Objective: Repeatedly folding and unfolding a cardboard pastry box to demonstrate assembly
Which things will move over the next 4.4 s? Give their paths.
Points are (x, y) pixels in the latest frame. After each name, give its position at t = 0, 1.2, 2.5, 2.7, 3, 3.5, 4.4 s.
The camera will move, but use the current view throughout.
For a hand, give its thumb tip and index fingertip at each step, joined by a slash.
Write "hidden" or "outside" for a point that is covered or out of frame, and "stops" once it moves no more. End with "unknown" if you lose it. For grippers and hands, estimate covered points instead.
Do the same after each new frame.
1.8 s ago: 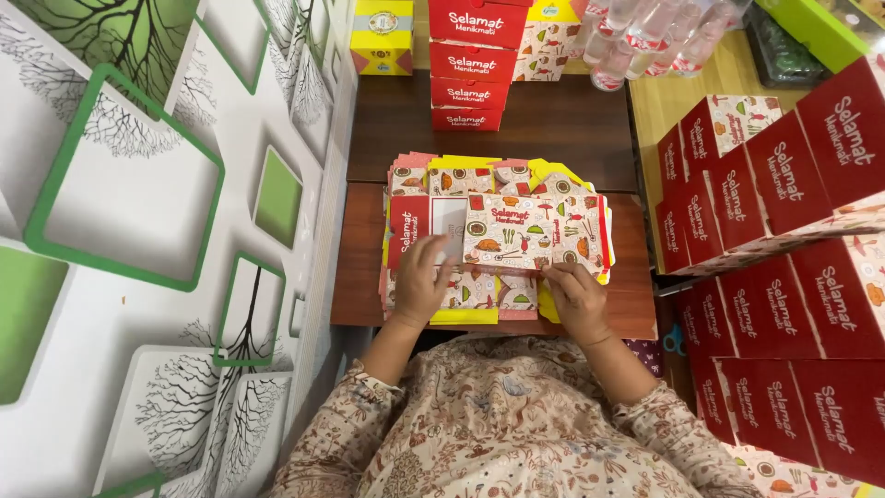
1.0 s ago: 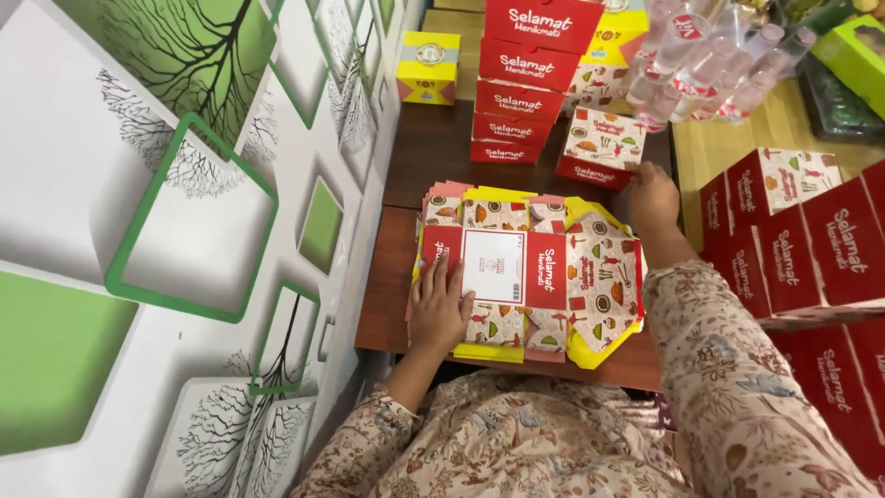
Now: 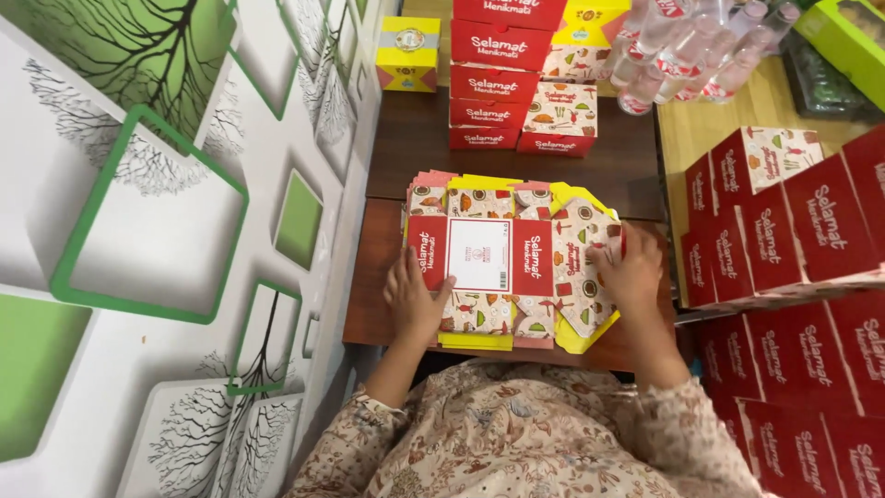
red food-print pastry box: (509, 257) (575, 422) (531, 291) (534, 293) (542, 294) (535, 289) (542, 288)
left hand: (450, 278)/(411, 248) (484, 316)/(480, 255) (499, 315)/(478, 252) (490, 311)/(484, 245) (455, 281)/(449, 230) (457, 349)/(473, 288) (498, 291)/(492, 265)
right hand: (591, 254)/(625, 225) (666, 255)/(673, 252) (549, 304)/(554, 292) (553, 302)/(560, 286) (571, 302)/(567, 295) (572, 321)/(564, 305) (559, 295)/(557, 290)

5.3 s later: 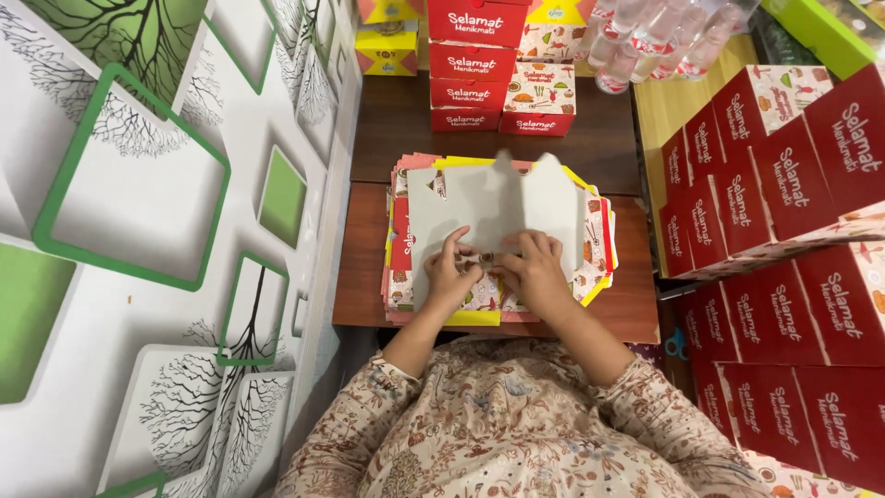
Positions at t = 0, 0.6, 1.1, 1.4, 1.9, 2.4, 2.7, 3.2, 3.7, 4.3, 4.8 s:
red food-print pastry box: (498, 221) (489, 223) (492, 221) (492, 217) (501, 215) (508, 248) (486, 256) (483, 253) (467, 241) (477, 225) (478, 226)
left hand: (477, 272)/(466, 228) (417, 303)/(436, 276) (416, 300)/(428, 283) (456, 276)/(456, 275) (484, 281)/(493, 252) (456, 246)/(460, 244) (455, 238)/(438, 202) (470, 222)/(484, 202) (503, 315)/(502, 279) (487, 261)/(483, 261) (486, 260)/(481, 264)
right hand: (496, 267)/(496, 264) (502, 265)/(498, 264) (499, 260)/(501, 261) (498, 262)/(499, 262) (497, 264)/(495, 262) (560, 244)/(563, 231) (554, 264)/(547, 257) (565, 269)/(541, 260) (550, 270)/(548, 258) (557, 261)/(559, 261) (560, 268)/(558, 264)

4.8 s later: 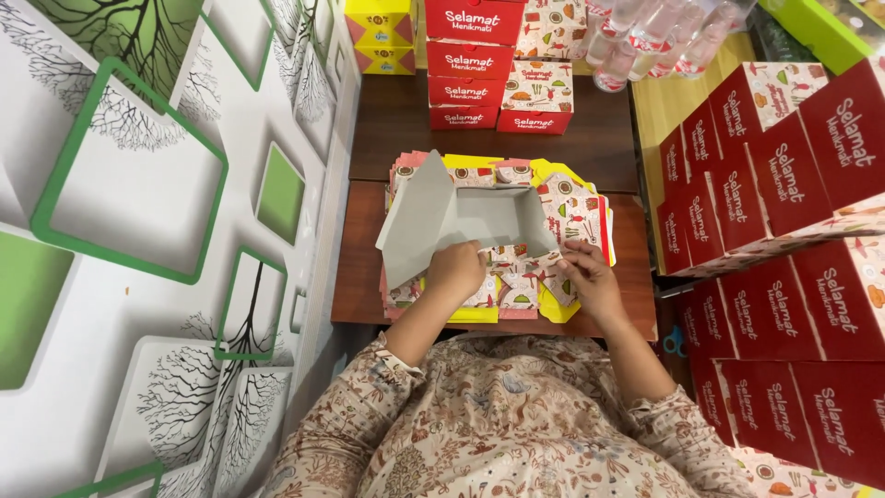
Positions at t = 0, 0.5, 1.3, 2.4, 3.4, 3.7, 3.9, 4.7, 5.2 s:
red food-print pastry box: (477, 223) (471, 221) (473, 221) (503, 238) (504, 230) stops
left hand: (485, 257)/(479, 261) (487, 266)/(487, 258) (461, 270)/(462, 270) (471, 273)/(475, 274) (452, 222)/(456, 213) (448, 258)/(456, 220) (461, 264)/(462, 220) (456, 260)/(461, 220) (465, 263)/(457, 212)
right hand: (559, 264)/(557, 261) (520, 264)/(518, 266) (512, 261)/(518, 261) (556, 235)/(556, 217) (569, 212)/(576, 180) (558, 257)/(550, 224) (554, 260)/(544, 225) (525, 279)/(539, 226) (526, 275)/(538, 227)

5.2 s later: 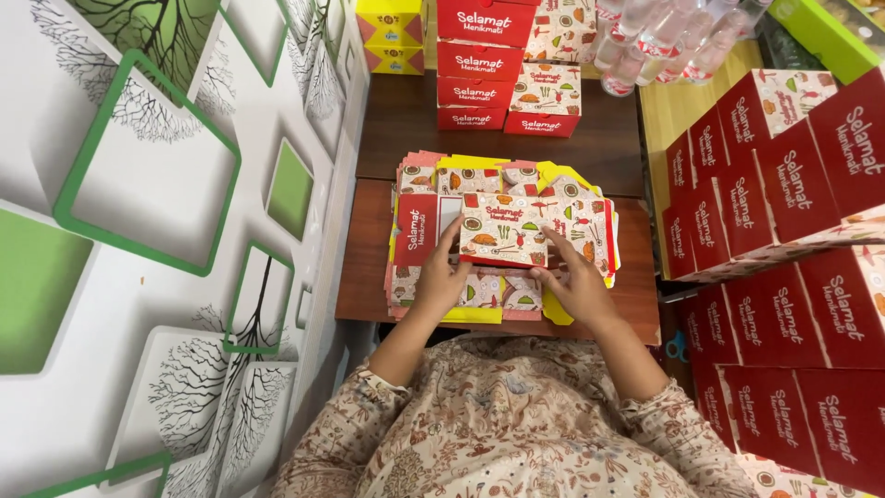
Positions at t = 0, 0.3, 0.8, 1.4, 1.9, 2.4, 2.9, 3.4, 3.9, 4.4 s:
red food-print pastry box: (505, 230) (505, 228) (505, 222) (502, 220) (502, 221) (502, 218) (502, 222) (502, 223) (554, 150) (571, 75)
left hand: (471, 263)/(464, 212) (465, 263)/(466, 217) (455, 245)/(452, 203) (450, 231)/(461, 191) (446, 221)/(471, 198) (455, 236)/(466, 198) (466, 248)/(469, 211) (465, 259)/(475, 240) (445, 251)/(440, 228) (444, 254)/(442, 230)
right hand: (532, 276)/(545, 228) (535, 273)/(544, 229) (538, 269)/(545, 231) (537, 267)/(543, 232) (535, 267)/(540, 232) (537, 267)/(541, 230) (539, 272)/(545, 235) (530, 271)/(536, 255) (594, 191)/(586, 197) (602, 106)/(601, 98)

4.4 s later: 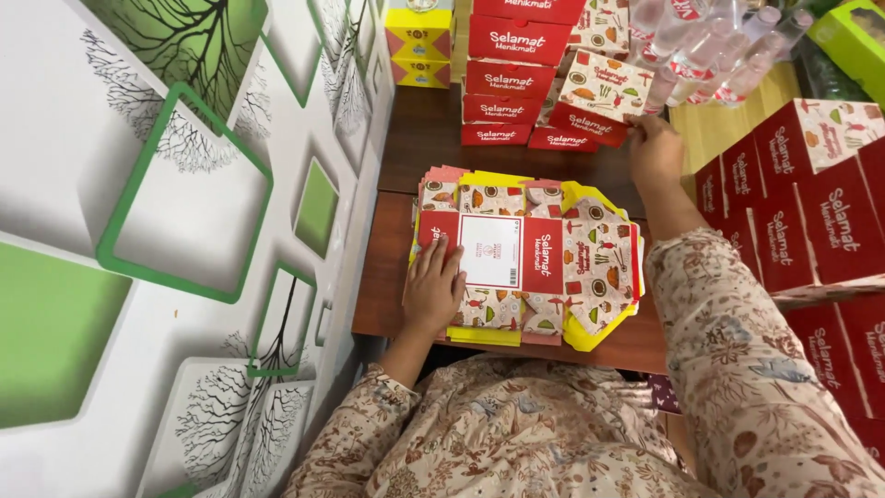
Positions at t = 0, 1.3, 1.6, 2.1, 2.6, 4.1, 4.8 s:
red food-print pastry box: (521, 255) (531, 257) (530, 258) (541, 280) (555, 262) (538, 257) (541, 249)
left hand: (463, 273)/(462, 248) (480, 276)/(455, 242) (481, 276)/(452, 238) (501, 320)/(502, 235) (465, 294)/(507, 274) (464, 281)/(492, 266) (495, 321)/(501, 303)
right hand: (631, 128)/(630, 120) (616, 272)/(649, 250) (623, 260)/(628, 260) (673, 240)/(667, 241) (651, 271)/(624, 247) (572, 298)/(577, 298) (585, 285)/(590, 283)

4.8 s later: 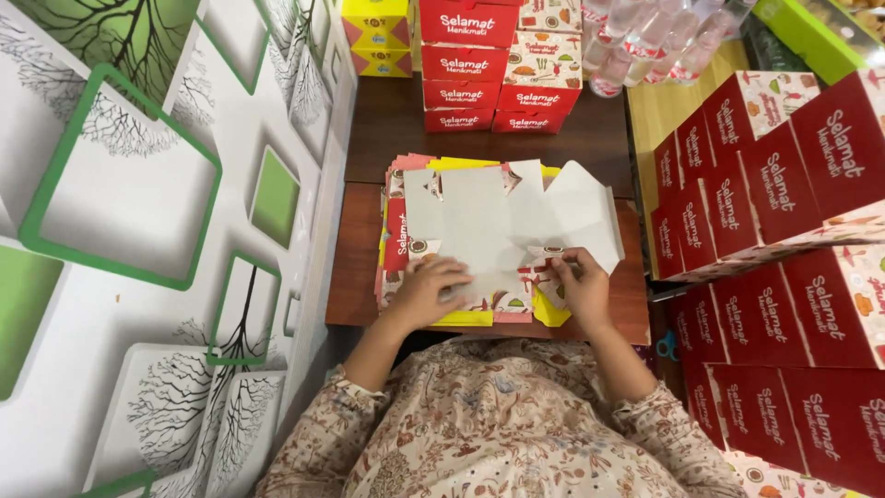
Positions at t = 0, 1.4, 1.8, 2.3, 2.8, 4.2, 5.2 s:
red food-print pastry box: (506, 228) (492, 219) (492, 219) (500, 214) (497, 212) (441, 243) (472, 225)
left hand: (466, 301)/(472, 284) (436, 251)/(424, 229) (443, 276)/(441, 276) (486, 269)/(484, 268) (493, 284)/(494, 245) (475, 269)/(486, 232) (473, 259)/(479, 253)
right hand: (552, 261)/(557, 260) (506, 262)/(511, 256) (504, 262)/(507, 259) (505, 266)/(506, 263) (500, 267)/(502, 257) (502, 307)/(486, 288) (544, 264)/(543, 260)

